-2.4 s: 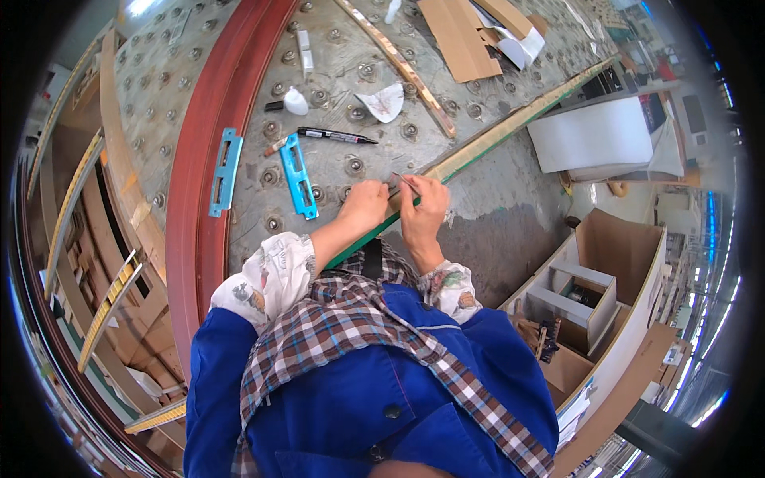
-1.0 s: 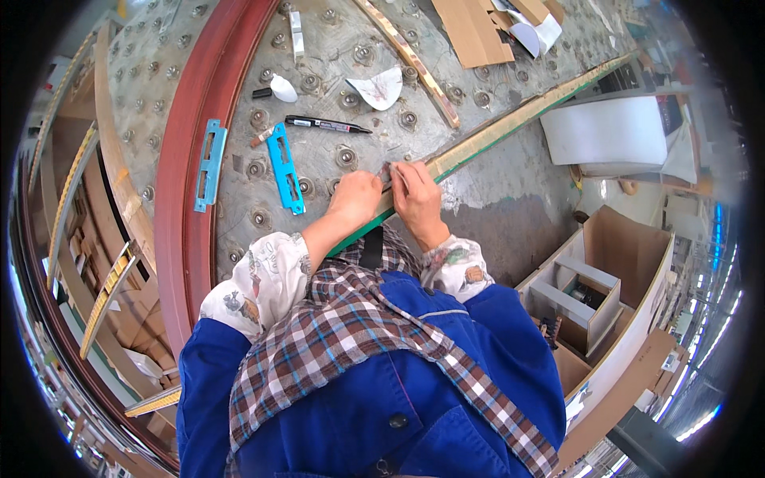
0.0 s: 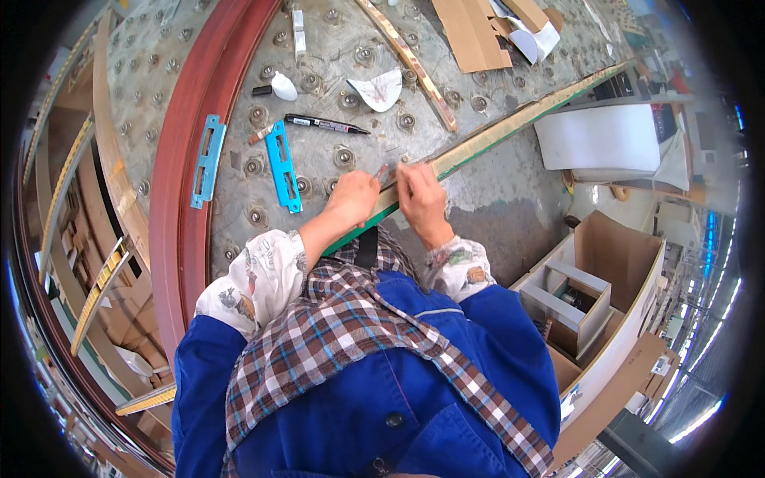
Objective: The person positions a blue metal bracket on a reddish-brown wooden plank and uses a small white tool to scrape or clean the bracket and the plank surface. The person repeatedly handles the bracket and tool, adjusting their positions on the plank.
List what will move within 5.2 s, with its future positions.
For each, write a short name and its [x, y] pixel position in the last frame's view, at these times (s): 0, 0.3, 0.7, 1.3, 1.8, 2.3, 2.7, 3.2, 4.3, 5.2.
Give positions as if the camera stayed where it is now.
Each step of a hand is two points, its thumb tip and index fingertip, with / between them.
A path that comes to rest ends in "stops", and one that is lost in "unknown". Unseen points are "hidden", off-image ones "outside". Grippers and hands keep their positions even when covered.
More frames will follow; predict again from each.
small white-wrapped blade tool: [399, 170] [392, 177] [391, 177] [394, 182] [380, 138] [352, 143] [352, 143] [352, 143] [352, 143] [392, 135]
small reddish-brown veneer strip: [382, 172] [384, 178] [385, 181] [385, 183] [351, 181] [314, 193] [309, 193] [295, 243] [293, 218] hidden
left hand: [376, 183]/[370, 203] [377, 185]/[370, 203] [381, 178]/[371, 203] [378, 176]/[372, 202] [348, 188]/[350, 203] [306, 201]/[299, 212] [310, 220]/[300, 212] [278, 247]/[292, 256] [272, 228]/[294, 238] [364, 187]/[364, 204]
right hand: [401, 175]/[402, 167] [396, 180]/[396, 172] [394, 181]/[392, 173] [398, 190]/[396, 181] [381, 144]/[379, 132] [325, 192]/[330, 185] [309, 185]/[324, 185] [308, 248]/[311, 242] [308, 188]/[305, 202] [396, 145]/[401, 138]

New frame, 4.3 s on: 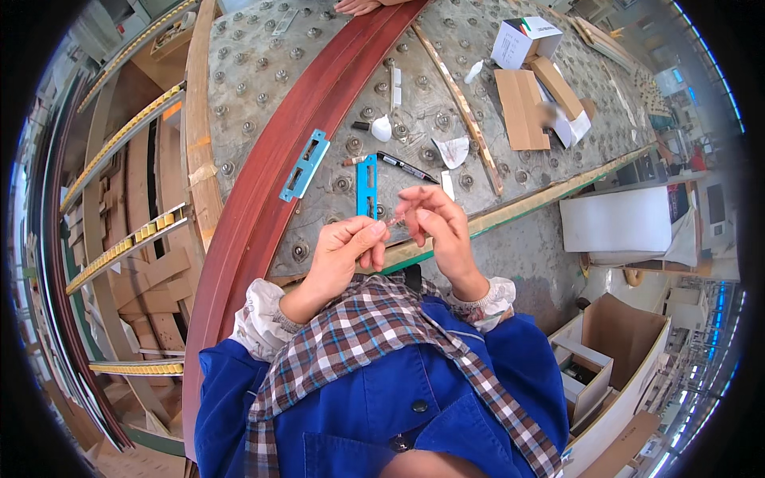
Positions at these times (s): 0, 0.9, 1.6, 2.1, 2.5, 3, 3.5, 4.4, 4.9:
small white-wrapped blade tool: [447, 184] [454, 190] [444, 229] [443, 230] [441, 229] [436, 227] [457, 227] [419, 271] [419, 269]
small reddish-brown veneer strip: [393, 222] hidden [426, 229] [425, 228] [425, 229] hidden hidden [409, 278] [410, 276]
left hand: [376, 225]/[387, 239] [424, 227]/[419, 242] [424, 227]/[416, 247] [424, 228]/[416, 248] [423, 227]/[416, 249] [425, 234]/[416, 247] [402, 234]/[411, 247] [404, 282]/[399, 303] [402, 280]/[398, 301]
right hand: [414, 202]/[406, 213] [454, 199]/[459, 194] [441, 238]/[445, 226] [441, 238]/[444, 227] [440, 239]/[443, 228] [438, 238]/[439, 233] [445, 236]/[453, 224] [395, 302]/[415, 271] [395, 300]/[416, 275]

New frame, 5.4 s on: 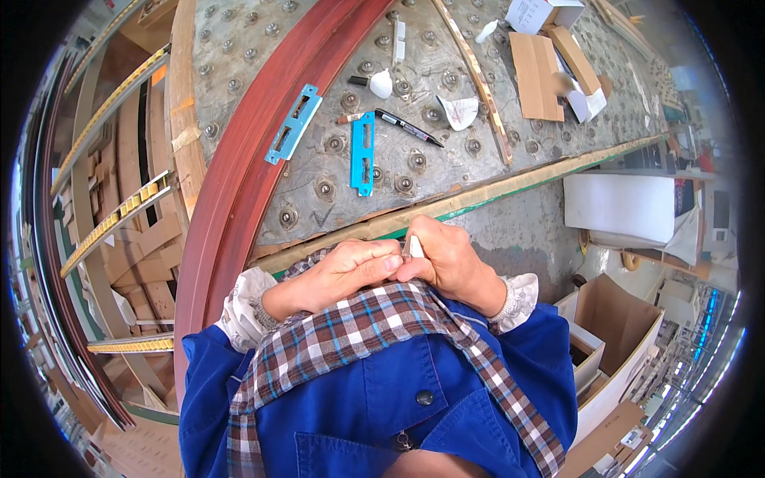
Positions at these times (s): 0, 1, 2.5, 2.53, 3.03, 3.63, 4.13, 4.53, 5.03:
small white-wrapped blade tool: [415, 246] [419, 249] [420, 238] [419, 238] [437, 250] [441, 205] [380, 145] [361, 111] [354, 114]
small reddish-brown veneer strip: [404, 253] hidden hidden hidden hidden [384, 206] [350, 149] [339, 106] [332, 110]
left hand: [397, 259]/[392, 279] [397, 255]/[392, 282] [396, 247]/[395, 273] [396, 246]/[395, 273] [391, 234]/[395, 253] [368, 222]/[381, 231] [346, 161]/[359, 171] [281, 128]/[289, 119] [289, 114]/[286, 100]
right hand: [387, 280]/[413, 249] [387, 284]/[421, 249] [388, 270]/[422, 240] [389, 268]/[423, 240] [404, 280]/[427, 251] [393, 206]/[392, 193] [355, 141]/[346, 143] [345, 116]/[344, 105] [339, 115]/[338, 104]

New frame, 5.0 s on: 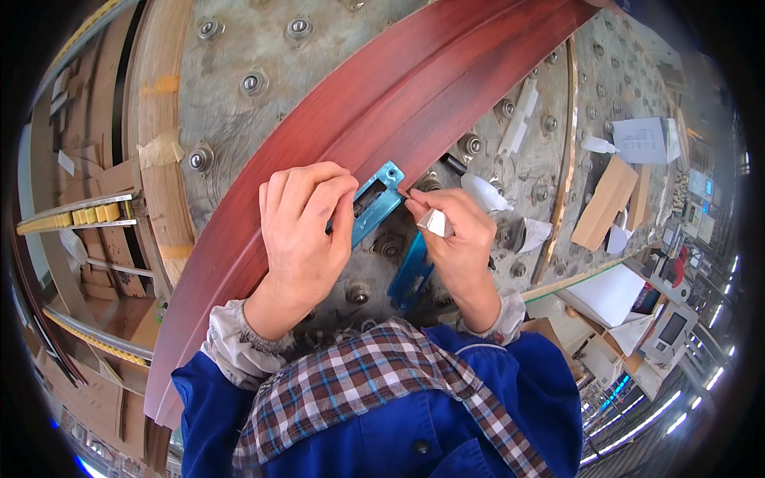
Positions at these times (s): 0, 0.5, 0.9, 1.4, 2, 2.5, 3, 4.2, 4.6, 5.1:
light blue metal strike plate bracket: [368, 208] [376, 204] [376, 203] [378, 203] [379, 196] [383, 195] [383, 216] [286, 123] stops
small white-wrapped blade tool: [434, 222] [435, 220] [438, 220] [435, 225] [429, 227] [430, 228] [464, 235] [416, 222] [415, 219] [441, 259]
small reddish-brown veneer strip: [404, 195] [404, 195] [405, 193] [404, 196] [400, 199] [404, 198] [431, 203] [400, 194] [404, 190] [430, 230]
left hand: [346, 192]/[353, 179] [354, 198]/[360, 188] [355, 199]/[363, 188] [354, 198]/[363, 189] [375, 203]/[371, 192] [377, 207]/[371, 200] [362, 228]/[368, 206] [378, 211]/[380, 203] [384, 204]/[379, 196] [405, 251]/[402, 247]
right hand: [412, 207]/[418, 194] [407, 208]/[414, 200] [409, 207]/[416, 200] [409, 209]/[418, 201] [403, 212]/[413, 200] [409, 212]/[418, 199] [429, 220]/[437, 210] [403, 211]/[419, 198] [401, 207]/[419, 199] [431, 249]/[446, 240]

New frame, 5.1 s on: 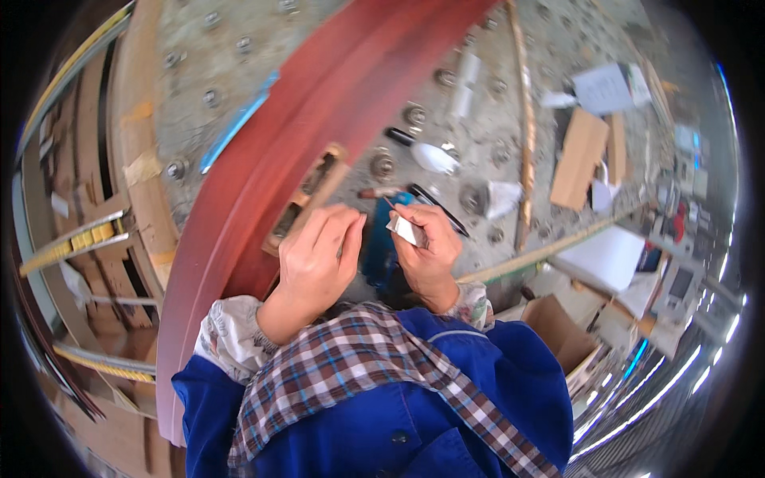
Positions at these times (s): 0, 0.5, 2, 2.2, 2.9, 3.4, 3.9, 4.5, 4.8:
small white-wrapped blade tool: [404, 228] [450, 259] [463, 253] [454, 246] [454, 242] [455, 241] [454, 259] [454, 273] [448, 262]
small reddish-brown veneer strip: [388, 202] [442, 242] hidden hidden [354, 143] [356, 151] [405, 211] [437, 253] [432, 250]
left hand: [363, 223]/[358, 218] [422, 295]/[427, 287] [430, 248]/[442, 239] [362, 179]/[364, 163] [342, 146]/[342, 138] [353, 149]/[351, 145] [428, 247]/[422, 243] [426, 251]/[418, 238] [422, 247]/[415, 230]
right hand: [393, 221]/[404, 208] [448, 254]/[456, 247] [462, 254]/[468, 244] [453, 250]/[458, 240] [452, 242]/[458, 234] [452, 242]/[458, 235] [453, 260]/[459, 251] [451, 268]/[458, 262] [453, 267]/[453, 261]

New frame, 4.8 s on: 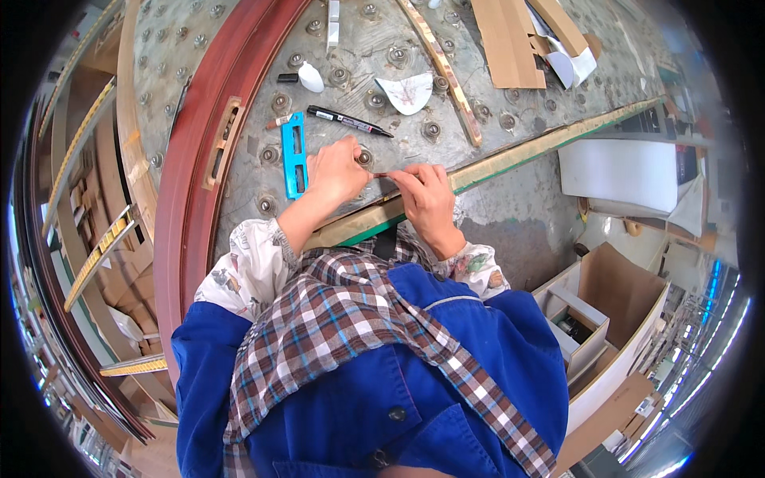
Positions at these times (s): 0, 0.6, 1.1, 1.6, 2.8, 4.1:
small white-wrapped blade tool: [392, 177] [385, 174] hidden hidden [418, 151] [421, 150]
left hand: [367, 174]/[351, 159] [367, 177]/[352, 158] [360, 172]/[357, 157] [363, 175]/[353, 162] [362, 178]/[339, 175] [377, 206]/[377, 191]
right hand: [403, 183]/[396, 173] [404, 180]/[389, 170] [403, 183]/[385, 172] [405, 186]/[384, 173] [407, 156]/[402, 143] [383, 199]/[387, 194]

